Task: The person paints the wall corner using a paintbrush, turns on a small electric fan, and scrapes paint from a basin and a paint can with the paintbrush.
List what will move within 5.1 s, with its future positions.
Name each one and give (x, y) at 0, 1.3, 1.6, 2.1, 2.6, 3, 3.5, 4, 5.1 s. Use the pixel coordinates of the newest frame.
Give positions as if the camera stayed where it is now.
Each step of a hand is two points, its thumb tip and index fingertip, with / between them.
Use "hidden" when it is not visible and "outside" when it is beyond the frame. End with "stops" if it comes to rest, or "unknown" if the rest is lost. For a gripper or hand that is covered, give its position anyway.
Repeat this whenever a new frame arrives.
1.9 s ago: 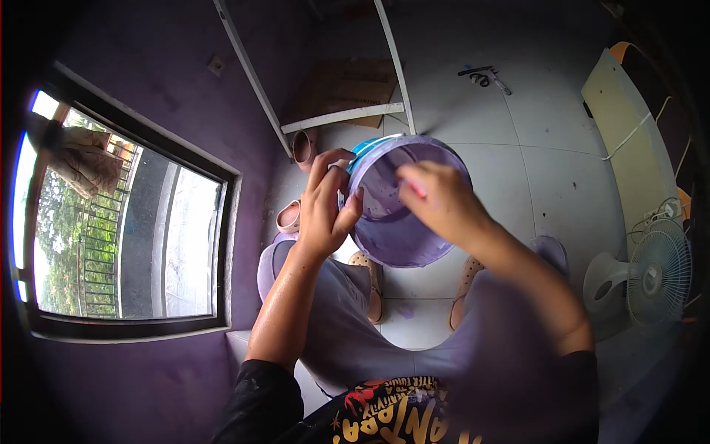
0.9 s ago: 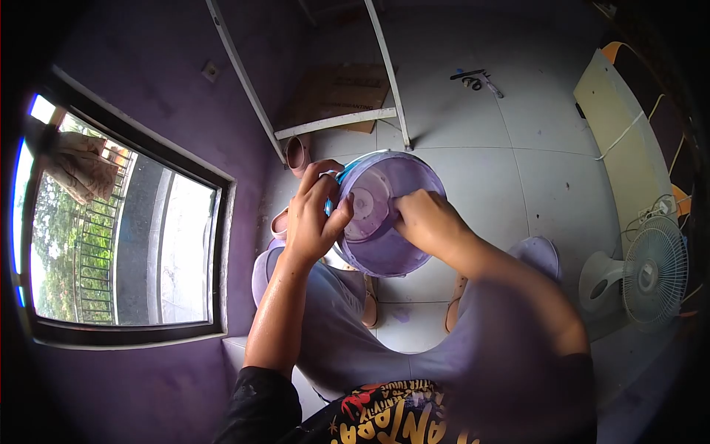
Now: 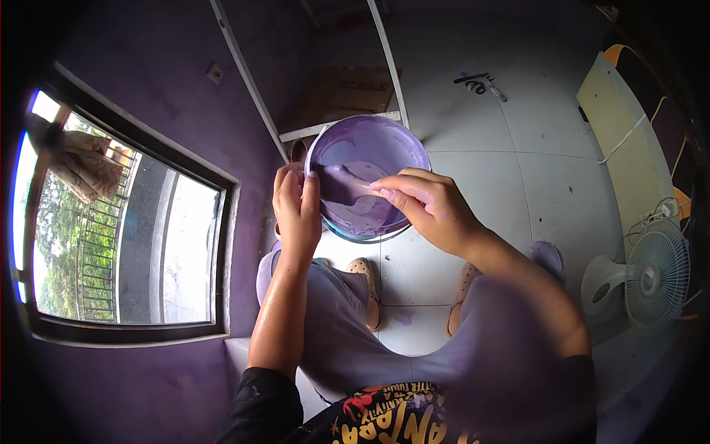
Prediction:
blue paint bucket with purple interior: (366, 180) (343, 221) (326, 223) (335, 202) (338, 193) (385, 191) (372, 193) (336, 166) (376, 109)
purple-stained paintbrush: (353, 186) (403, 144) (396, 127) (395, 123) (376, 173) (367, 191) (399, 156) (418, 115) (486, 92)
left hand: (311, 175)/(309, 177) (283, 185)/(300, 176) (263, 184)/(290, 173) (267, 180)/(282, 174) (288, 177)/(286, 175) (334, 185)/(325, 189) (317, 180)/(313, 177) (275, 172)/(279, 172) (302, 174)/(315, 168)
right hand: (393, 188)/(383, 182) (467, 122)/(452, 126) (479, 112)/(458, 119) (413, 180)/(401, 157) (400, 184)/(413, 187) (394, 201)/(400, 193) (422, 169)/(435, 175) (425, 136)/(437, 154) (470, 134)/(471, 117)

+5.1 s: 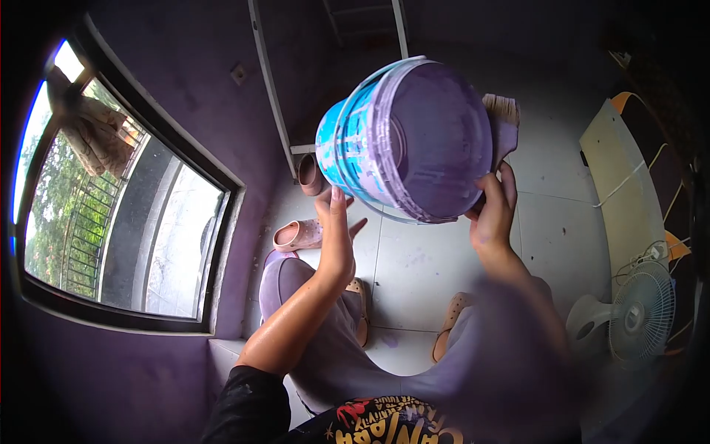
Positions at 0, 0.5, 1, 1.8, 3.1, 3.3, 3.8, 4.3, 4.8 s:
blue paint bucket with purple interior: (404, 140) (401, 144) (409, 149) (411, 154) (408, 163) (407, 167) (409, 172) (407, 171) (393, 153)
purple-stained paintbrush: (503, 138) (502, 144) (498, 150) (497, 150) (488, 158) (486, 157) (487, 153) (485, 154) (484, 142)
left hand: (328, 190)/(335, 185) (364, 205)/(333, 188) (383, 220)/(359, 196) (389, 217)/(362, 196) (362, 204)/(351, 194) (355, 201)/(345, 187) (362, 211)/(345, 183) (352, 207)/(337, 184) (297, 175)/(286, 167)
right hand: (484, 174)/(485, 158) (479, 181)/(484, 165) (473, 183)/(479, 170) (471, 187)/(478, 174) (461, 191)/(472, 181) (459, 191)/(472, 182) (460, 186)/(472, 180) (463, 186)/(473, 178) (473, 180)/(471, 166)

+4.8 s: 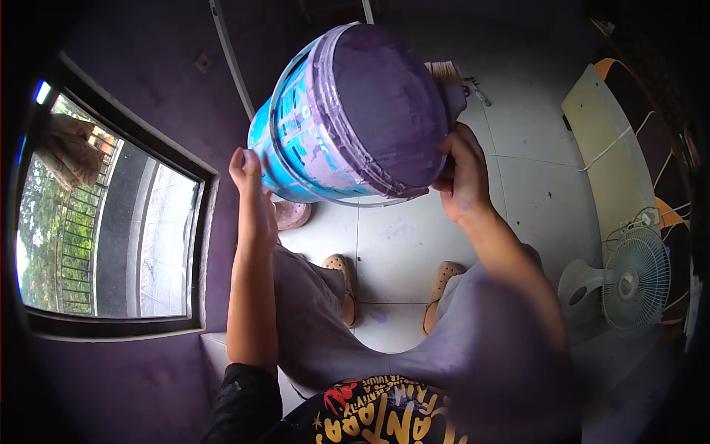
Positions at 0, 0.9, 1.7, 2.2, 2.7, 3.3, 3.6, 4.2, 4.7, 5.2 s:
blue paint bucket with purple interior: (349, 120) (416, 231) (393, 225) (392, 231) (393, 230) (380, 233) (386, 236) (393, 249) (377, 259) (376, 260)
purple-stained paintbrush: (451, 100) (495, 177) (509, 302) (525, 288) (525, 284) (545, 298) (521, 316) (527, 326) (528, 281) (510, 317)
left hand: (248, 155)/(245, 149) (359, 288)/(375, 159) (367, 223)/(372, 160) (366, 238)/(369, 162) (365, 244)/(366, 164) (359, 235)/(364, 165) (367, 251)/(386, 159) (399, 282)/(421, 161) (375, 293)/(401, 173) (375, 293)/(398, 176)
right hand: (442, 141)/(438, 127) (502, 224)/(493, 202) (521, 335)/(509, 336) (528, 319)/(522, 317) (528, 305)/(523, 314) (563, 389)/(555, 356) (551, 333)/(551, 338) (603, 333)/(581, 344) (631, 283)/(607, 305) (608, 348)/(593, 359)

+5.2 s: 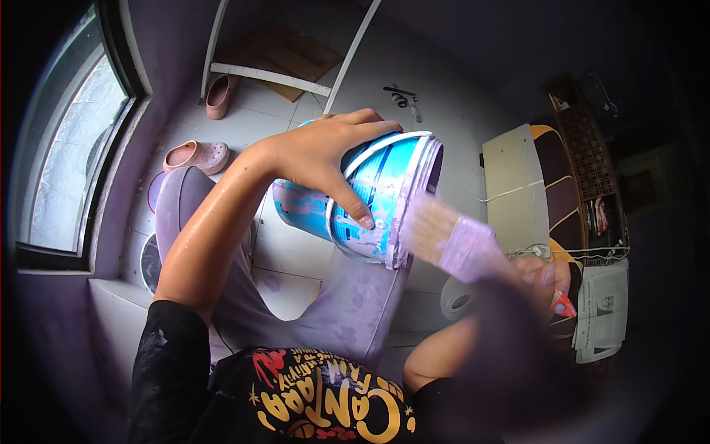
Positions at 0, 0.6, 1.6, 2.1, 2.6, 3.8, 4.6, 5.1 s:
blue paint bucket with purple interior: (359, 193) (345, 177) (343, 178) (352, 182) (353, 198) (348, 186) (367, 193) (370, 196)
purple-stained paintbrush: (472, 251) (487, 228) (452, 221) (444, 242) (483, 230) (454, 253) (455, 227) (411, 257)
left hand: (356, 221)/(396, 133) (362, 163)/(367, 129) (354, 160)/(357, 130) (341, 199)/(363, 122) (370, 225)/(377, 131) (333, 210)/(361, 125) (317, 239)/(395, 155) (315, 236)/(397, 159)
right hand: (548, 265)/(533, 282) (556, 257)/(534, 269) (507, 252)/(491, 265) (493, 263)/(478, 275) (501, 304)/(492, 291) (489, 293)/(477, 297) (448, 230)/(459, 246) (433, 262)/(436, 278)

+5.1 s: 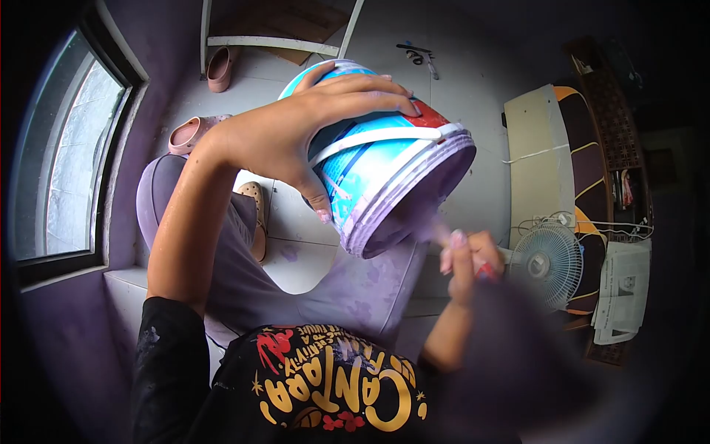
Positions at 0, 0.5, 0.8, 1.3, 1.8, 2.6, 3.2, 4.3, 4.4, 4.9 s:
purple-stained paintbrush: (433, 229) (404, 248) (420, 230) (407, 242) (463, 215) (452, 229) (444, 246) (482, 223) (479, 224) (491, 223)
left hand: (317, 210)/(411, 113) (317, 201)/(419, 113) (313, 202)/(415, 112) (314, 203)/(411, 111) (326, 207)/(432, 129) (341, 206)/(449, 138) (348, 207)/(454, 142) (358, 206)/(453, 138) (360, 205)/(453, 136) (367, 202)/(451, 129)
right hand: (457, 235)/(461, 254) (430, 256)/(438, 271) (438, 238)/(447, 250) (424, 245)/(430, 247) (462, 241)/(474, 243) (457, 255)/(469, 256) (462, 257)/(473, 260) (486, 241)/(493, 242) (487, 236)/(495, 237) (516, 204)/(520, 211)

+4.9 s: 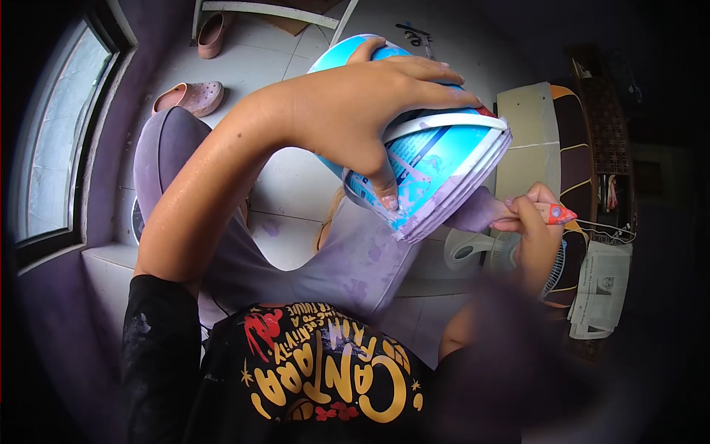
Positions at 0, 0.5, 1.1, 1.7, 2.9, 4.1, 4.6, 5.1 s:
blue paint bucket with purple interior: (408, 140) (417, 135) (454, 113) (447, 104) (502, 119) (516, 120) (513, 126) (484, 120)
purple-stained paintbrush: (494, 211) (454, 208) (493, 200) (491, 201) (512, 205) (486, 203) (478, 206) (477, 217)
left hand: (375, 178)/(474, 113) (358, 178)/(467, 86) (464, 144)/(479, 118) (467, 189)/(477, 129) (446, 154)/(493, 96) (480, 205)/(526, 106) (485, 193)/(504, 123) (495, 220)/(489, 158)
right hand: (519, 195)/(523, 203) (476, 196)/(481, 204) (508, 212)/(512, 221) (500, 221)/(503, 228) (517, 237)/(524, 232) (491, 225)/(494, 230) (473, 223)/(486, 228) (471, 224)/(489, 224)

